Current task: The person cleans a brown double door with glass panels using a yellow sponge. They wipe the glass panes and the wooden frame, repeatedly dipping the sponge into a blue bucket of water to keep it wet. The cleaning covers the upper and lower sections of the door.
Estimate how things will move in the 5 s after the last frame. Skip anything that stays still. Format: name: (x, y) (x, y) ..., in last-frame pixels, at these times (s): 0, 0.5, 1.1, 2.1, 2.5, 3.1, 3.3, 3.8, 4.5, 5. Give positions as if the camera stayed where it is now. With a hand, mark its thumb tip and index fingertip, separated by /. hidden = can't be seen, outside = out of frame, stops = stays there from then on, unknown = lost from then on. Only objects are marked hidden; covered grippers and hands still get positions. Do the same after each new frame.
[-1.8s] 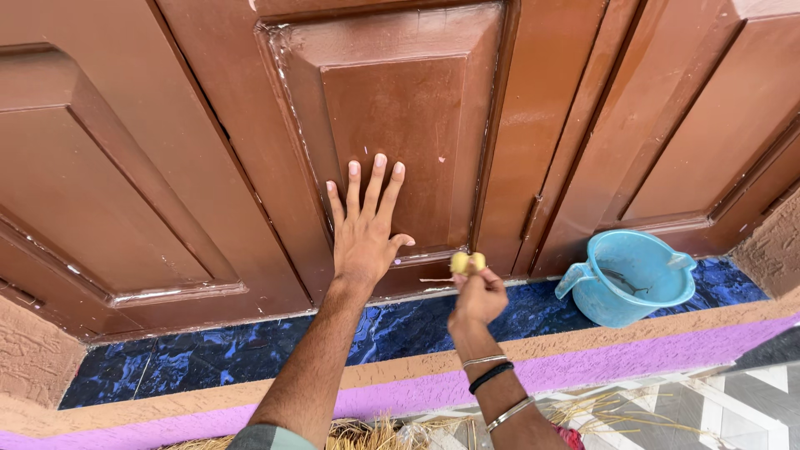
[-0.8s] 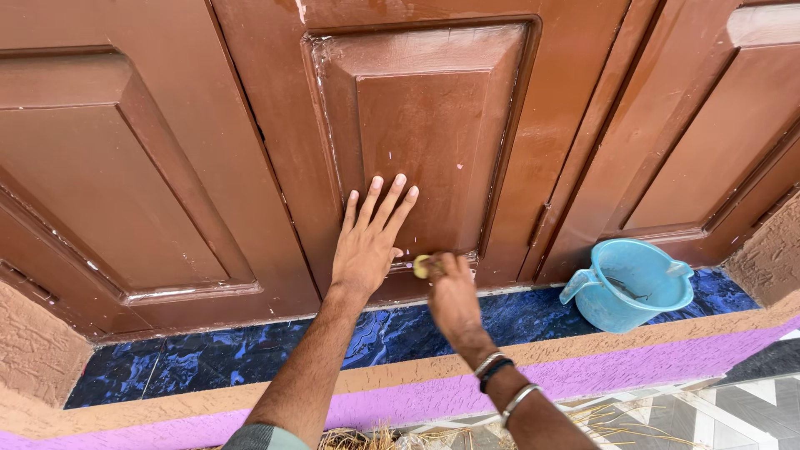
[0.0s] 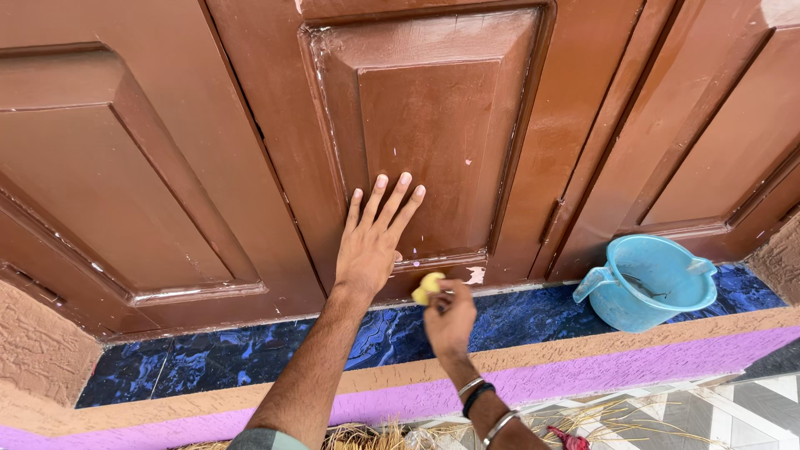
yellow sponge: (428, 288) (410, 289) (431, 284) (396, 285) (418, 284) (407, 312) (409, 312) (409, 284) (395, 280) (421, 281)
left hand: (398, 257)/(419, 187) (398, 253)/(421, 185) (407, 247)/(406, 189) (401, 290)/(390, 292) (421, 290)/(409, 281) (395, 317)/(409, 302) (397, 320)/(404, 295) (412, 286)/(393, 281) (401, 281)/(389, 282) (423, 279)/(415, 285)
right hand: (431, 293)/(437, 284) (415, 291)/(424, 290) (436, 286)/(436, 288) (464, 272)/(466, 264) (463, 272)/(467, 264) (463, 273)/(465, 266) (464, 273)/(466, 267) (464, 273)/(466, 268) (467, 267)/(466, 260) (507, 164)/(556, 117)

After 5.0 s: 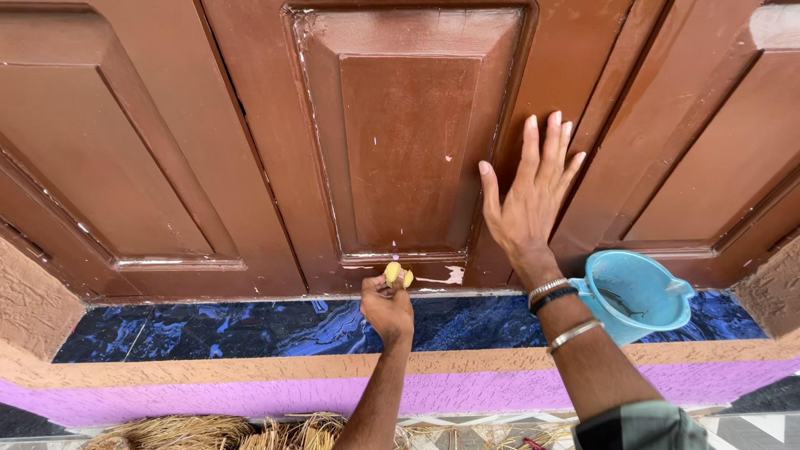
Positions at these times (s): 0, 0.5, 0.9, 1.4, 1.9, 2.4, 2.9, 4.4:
yellow sponge: (398, 275) (363, 272) (325, 277) (334, 272) (339, 275) (356, 283) (396, 288) (350, 291)
left hand: (400, 273)/(391, 278) (365, 270)/(361, 277) (327, 276)/(328, 290) (332, 269)/(336, 282) (332, 272)/(334, 283) (361, 282)/(357, 291) (394, 284)/(399, 290) (349, 286)/(342, 290)

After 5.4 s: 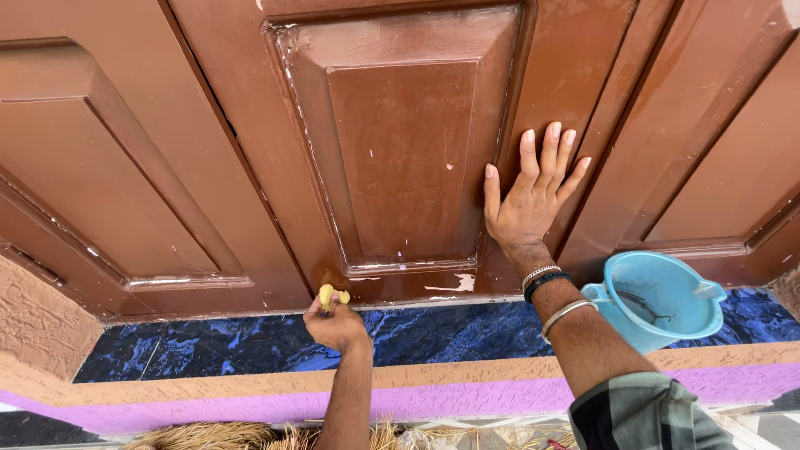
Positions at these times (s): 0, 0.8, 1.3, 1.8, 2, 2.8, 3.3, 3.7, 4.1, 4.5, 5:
yellow sponge: (332, 296) (335, 280) (441, 291) (677, 273) (642, 309) (680, 270) hidden hidden hidden (442, 242) (212, 131)
left hand: (332, 292)/(322, 295) (330, 287)/(327, 281) (437, 307)/(421, 277) (632, 296)/(612, 258) (651, 288)/(633, 251) (637, 277)/(622, 242) (644, 283)/(626, 244) (650, 292)/(624, 254) (530, 289)/(518, 251) (317, 237)/(309, 210) (200, 138)/(179, 67)
right hand: (493, 168)/(530, 135) (503, 177)/(538, 135) (457, 313)/(451, 265) (670, 270)/(673, 249) (648, 317)/(644, 296) (663, 259)/(670, 273) (673, 252)/(693, 269) (679, 241)/(690, 261) (631, 261)/(653, 269) (450, 255)/(446, 229) (240, 164)/(210, 129)

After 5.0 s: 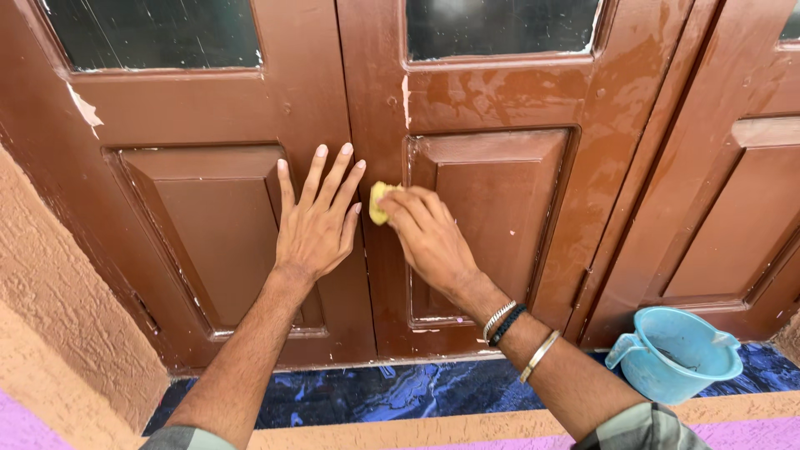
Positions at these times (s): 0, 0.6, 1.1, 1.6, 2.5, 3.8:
yellow sponge: (381, 202) (369, 235) (362, 182) (373, 142) (406, 202) (404, 224)
left hand: (356, 207)/(359, 162) (347, 193)/(349, 154) (345, 193)/(345, 154) (345, 193)/(346, 152) (346, 195)/(345, 154) (360, 203)/(364, 168)
right hand: (394, 225)/(384, 201) (385, 258)/(366, 237) (382, 204)/(366, 188) (391, 172)/(375, 151) (405, 210)/(411, 201) (404, 233)/(410, 224)

